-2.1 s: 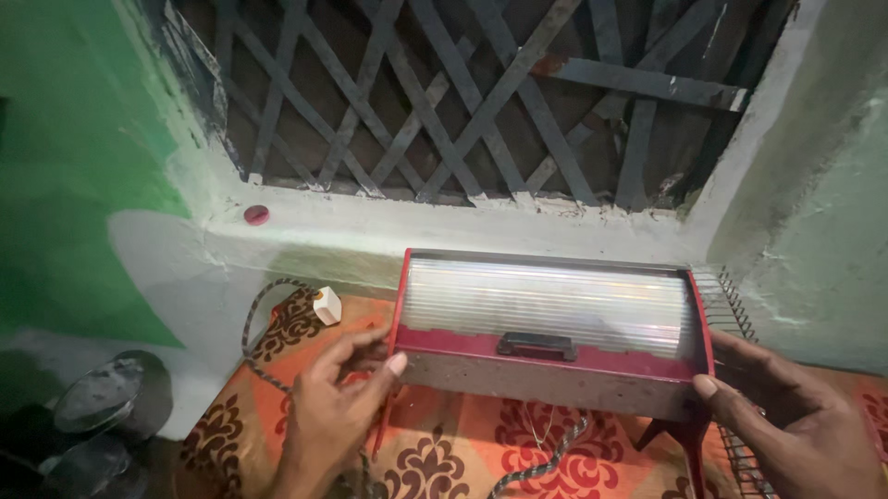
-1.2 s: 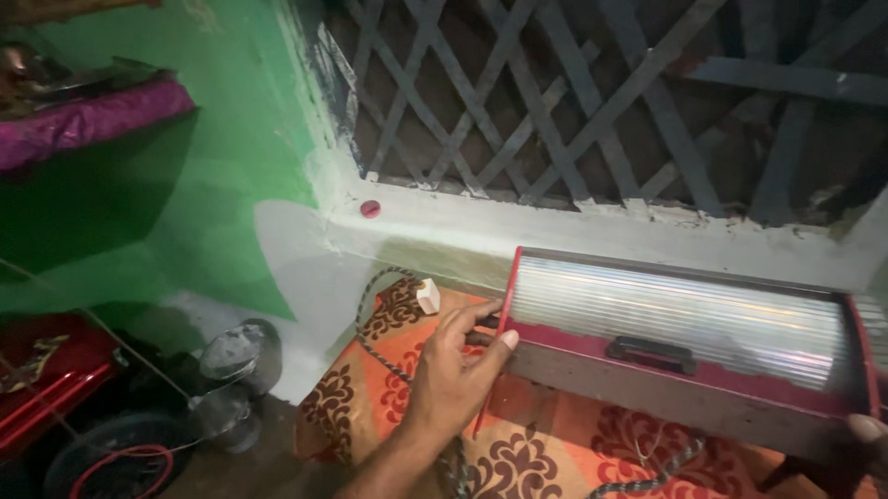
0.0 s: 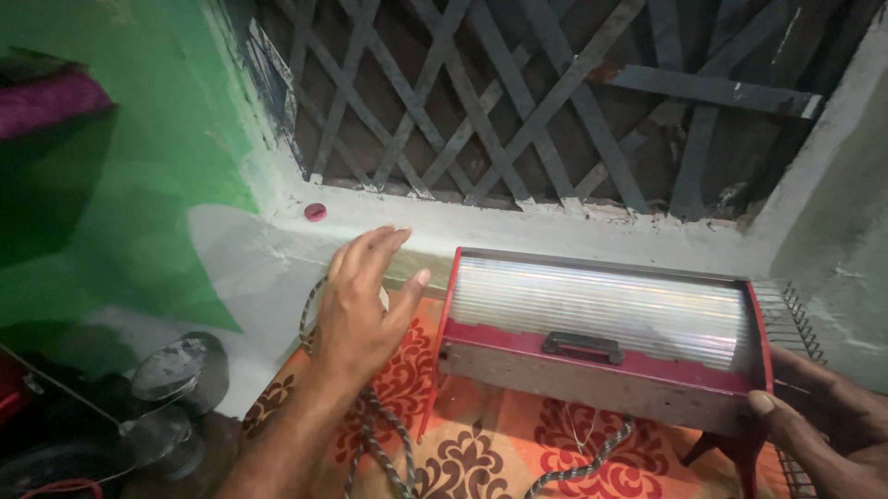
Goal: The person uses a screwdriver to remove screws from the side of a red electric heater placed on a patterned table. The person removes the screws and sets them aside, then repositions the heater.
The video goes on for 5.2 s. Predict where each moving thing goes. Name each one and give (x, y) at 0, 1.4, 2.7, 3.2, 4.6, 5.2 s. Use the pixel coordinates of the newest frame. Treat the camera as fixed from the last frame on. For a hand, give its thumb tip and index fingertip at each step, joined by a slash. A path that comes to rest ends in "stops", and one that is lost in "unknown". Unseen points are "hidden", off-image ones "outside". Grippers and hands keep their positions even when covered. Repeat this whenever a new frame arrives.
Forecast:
red electric heater: (601, 340) (602, 341) (592, 332) (582, 351) (551, 345) (549, 347)
left hand: (422, 275)/(402, 231) (470, 316)/(454, 271) (470, 337)/(430, 274) (466, 357)/(441, 305) (439, 372)/(424, 334) (431, 378)/(420, 357)
right hand: (759, 396)/(764, 352) (703, 377)/(747, 301) (760, 379)/(762, 325) (751, 408)/(747, 349) outside outside

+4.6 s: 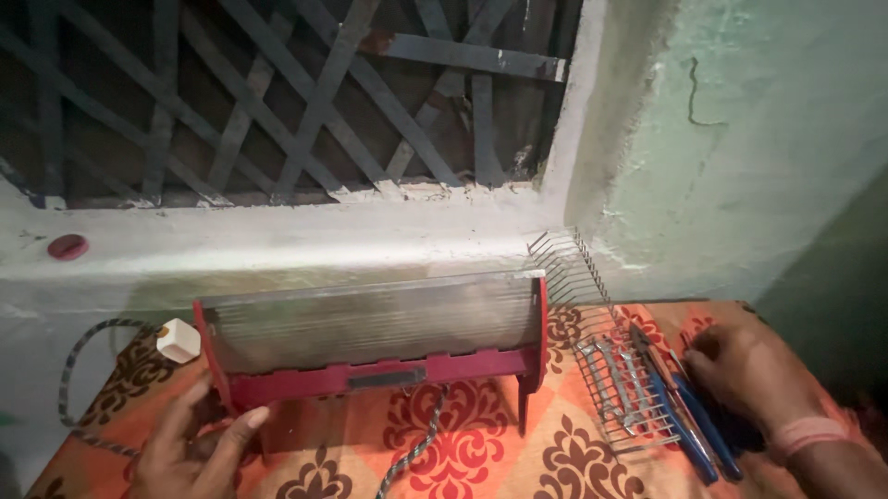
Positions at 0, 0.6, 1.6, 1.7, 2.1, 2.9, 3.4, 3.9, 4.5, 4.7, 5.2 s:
red electric heater: (377, 342) (378, 344) (383, 334) (372, 330) (368, 312) (364, 292) (364, 303) (341, 304) (332, 301) (328, 295) (323, 300)
pink-handled screwdriver with yellow shaft: (690, 344) (672, 294) (565, 366) (566, 371) (565, 384) (565, 369) (579, 390) (592, 369) (590, 363) (588, 356) (590, 363)
left hand: (250, 414)/(224, 373) (242, 422)/(226, 401) (233, 410)/(221, 395) (227, 402)/(220, 386) (236, 376)/(247, 363) (439, 404)/(404, 332) (488, 396)/(467, 332) (446, 397)/(424, 336) (434, 393)/(412, 333) (428, 385)/(401, 335) (428, 391)/(404, 331)
right hand: (692, 349)/(699, 346) (667, 310)/(670, 289) (533, 394)/(534, 321) (533, 391)/(534, 309) (503, 407)/(514, 309) (485, 400)/(511, 298) (511, 417)/(523, 330) (569, 375)/(542, 356) (641, 345)/(621, 328) (647, 347)/(639, 337) (640, 348)/(638, 340)

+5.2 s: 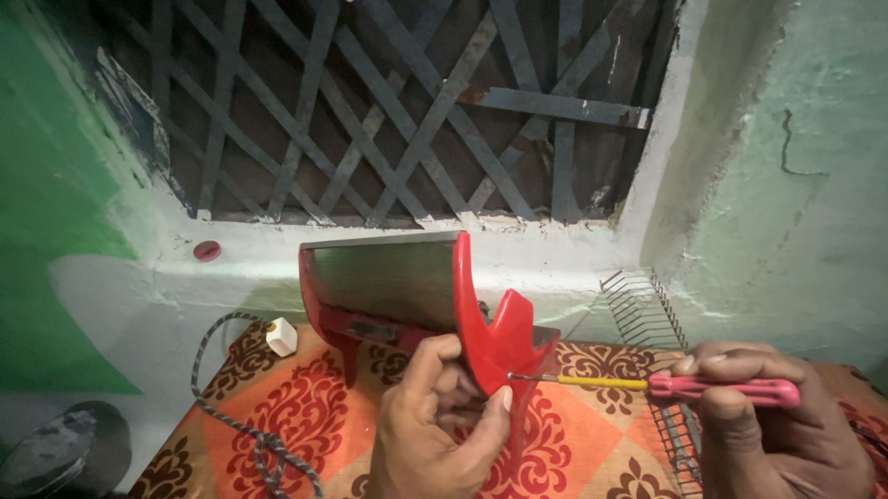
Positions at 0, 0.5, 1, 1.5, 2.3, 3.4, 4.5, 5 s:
pink-handled screwdriver with yellow shaft: (660, 385) (660, 397) (656, 405) (659, 400) (659, 408) (659, 422) (663, 432) (673, 434)
left hand: (503, 394)/(484, 339) (502, 395)/(486, 340) (507, 393)/(490, 341) (510, 393)/(496, 349) (508, 389)/(492, 354) (511, 397)/(495, 365) (515, 398)/(500, 369) (523, 406)/(507, 370)
right hand: (716, 379)/(715, 372) (705, 397)/(710, 387) (681, 403)/(727, 374) (697, 398)/(732, 380) (696, 399)/(730, 362) (695, 423)/(747, 368) (694, 450)/(771, 377) (704, 450)/(777, 374)

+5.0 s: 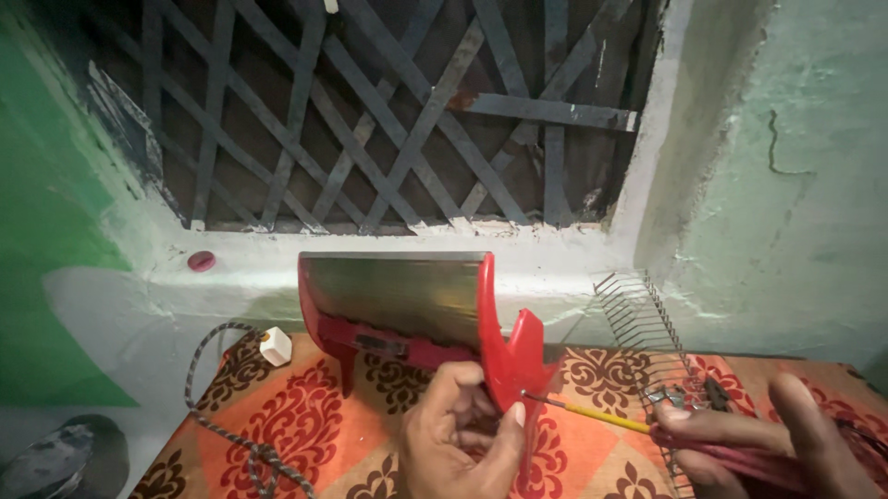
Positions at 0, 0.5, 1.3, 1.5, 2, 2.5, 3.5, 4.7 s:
pink-handled screwdriver with yellow shaft: (666, 434) (662, 433) (671, 433) (669, 438) (666, 438) (670, 447) (671, 440) (667, 458)
left hand: (515, 409)/(499, 373) (516, 407)/(500, 373) (518, 403)/(506, 366) (518, 404)/(506, 367) (520, 403)/(502, 380) (525, 409)/(511, 384) (521, 407)/(507, 376) (526, 411)/(512, 388)
right hand: (698, 449)/(768, 371) (705, 437)/(739, 373) (720, 458)/(697, 431) (733, 424)/(679, 414) (724, 451)/(727, 426) (698, 455)/(705, 440) (712, 466)/(726, 439) (682, 456)/(684, 449)

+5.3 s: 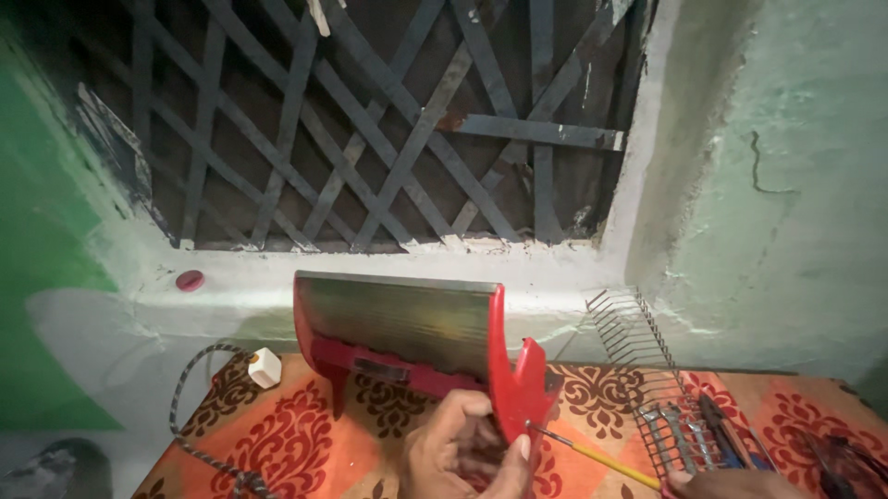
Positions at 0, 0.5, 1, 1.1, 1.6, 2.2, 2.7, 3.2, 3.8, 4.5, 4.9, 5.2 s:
red electric heater: (419, 341) (425, 346) (420, 343) (422, 344) (430, 356) (423, 354) stops
pink-handled screwdriver with yellow shaft: (655, 484) (664, 484) (672, 483) (674, 485) (684, 476) (686, 459) (682, 468) (678, 472) (677, 477) stops
left hand: (520, 439)/(508, 413) (527, 440)/(519, 412) (524, 440)/(516, 420) (527, 441)/(519, 420) (543, 450)/(527, 439) (541, 439)/(528, 424) (541, 445)/(527, 431) (542, 446)/(527, 432) (545, 448)/(531, 439) stops
right hand: (680, 484)/(677, 472) (687, 490)/(680, 479) (696, 485)/(683, 467) (693, 490)/(691, 488) (709, 476)/(709, 465) (705, 465)/(701, 447) (697, 482)/(695, 453) (700, 488)/(693, 464) outside/(684, 477) (693, 496)/(694, 467) (697, 474)/(704, 472) (683, 481)/(691, 464)

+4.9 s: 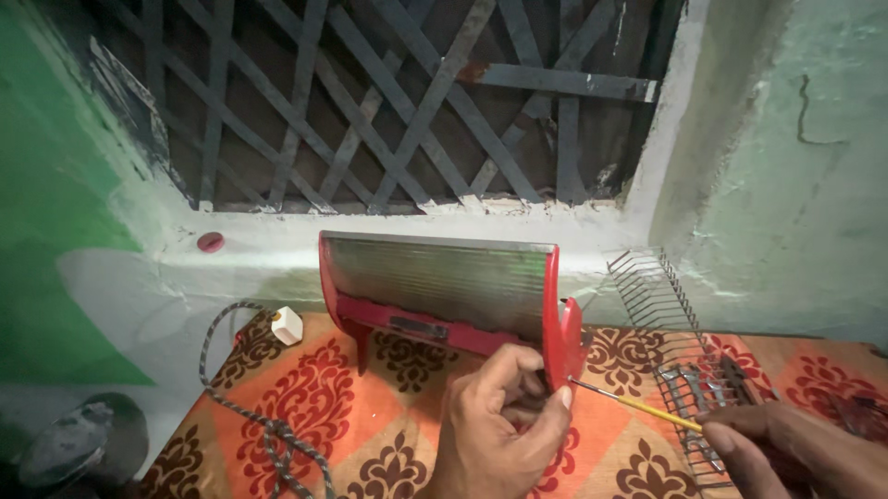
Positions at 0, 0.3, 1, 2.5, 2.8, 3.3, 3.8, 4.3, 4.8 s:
red electric heater: (448, 298) (447, 300) (444, 300) (429, 317) (438, 311) (443, 302) (437, 319) stops
pink-handled screwdriver with yellow shaft: (699, 428) (695, 428) (695, 424) (657, 446) (646, 446) (635, 454) (640, 471) (641, 478) (642, 486)
left hand: (565, 390)/(558, 382) (566, 393)/(557, 385) (564, 393)/(552, 385) (535, 420)/(525, 404) (531, 417)/(523, 388) (532, 425)/(522, 398) (527, 433)/(517, 394) (524, 439)/(522, 401) (522, 439)/(523, 401)
right hand: (713, 421)/(720, 420) (701, 427)/(710, 411) (702, 429)/(698, 407) (671, 463)/(662, 442) (652, 455)/(645, 437) (648, 462)/(634, 449) (653, 475)/(640, 467) (655, 478)/(645, 483) (643, 487)/(640, 492)

